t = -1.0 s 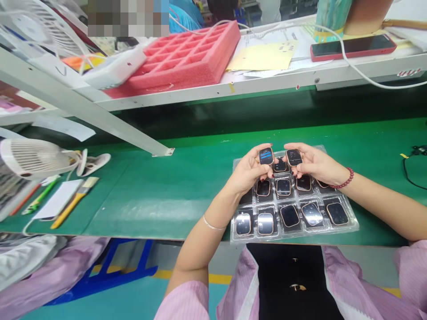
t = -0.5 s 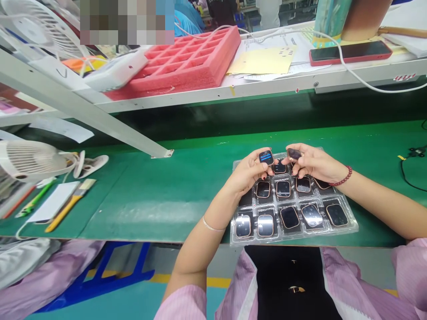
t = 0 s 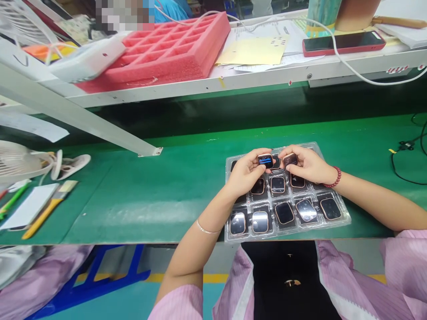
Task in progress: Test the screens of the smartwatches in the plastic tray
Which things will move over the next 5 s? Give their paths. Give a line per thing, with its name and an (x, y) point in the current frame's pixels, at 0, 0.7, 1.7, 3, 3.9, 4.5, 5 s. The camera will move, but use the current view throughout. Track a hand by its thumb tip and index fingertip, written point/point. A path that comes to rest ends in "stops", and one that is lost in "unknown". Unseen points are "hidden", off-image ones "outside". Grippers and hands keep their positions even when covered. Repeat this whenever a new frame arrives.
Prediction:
gold-rimmed smartwatch: (265, 161) (266, 162) (265, 164) (263, 175) (270, 160) (262, 158) (228, 181)
gold-rimmed smartwatch: (290, 160) (289, 159) (288, 162) (292, 164) (298, 236) (288, 151) (337, 162)
left hand: (268, 167)/(271, 152) (271, 170)/(273, 154) (270, 165)/(272, 158) (254, 188)/(281, 167) (276, 167)/(274, 153) (267, 163)/(266, 148) (239, 187)/(249, 150)

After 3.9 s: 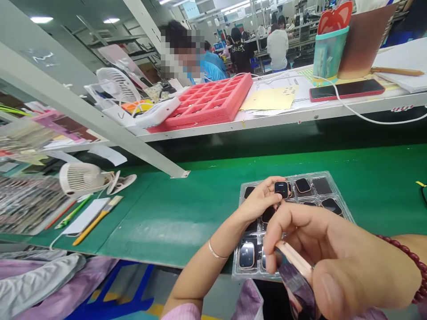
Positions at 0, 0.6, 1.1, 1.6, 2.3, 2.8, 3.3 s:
gold-rimmed smartwatch: (282, 189) (274, 187) (242, 212) (247, 203) (269, 187) (273, 183) (279, 192)
gold-rimmed smartwatch: (297, 280) (298, 182) (343, 201) (312, 191) (293, 185) (291, 180) (289, 189)
left hand: (287, 197)/(286, 182) (278, 192)/(278, 177) (251, 219)/(261, 183) (248, 216)/(257, 182) (276, 194)/(274, 181) (272, 185)/(274, 170) (278, 196)/(279, 178)

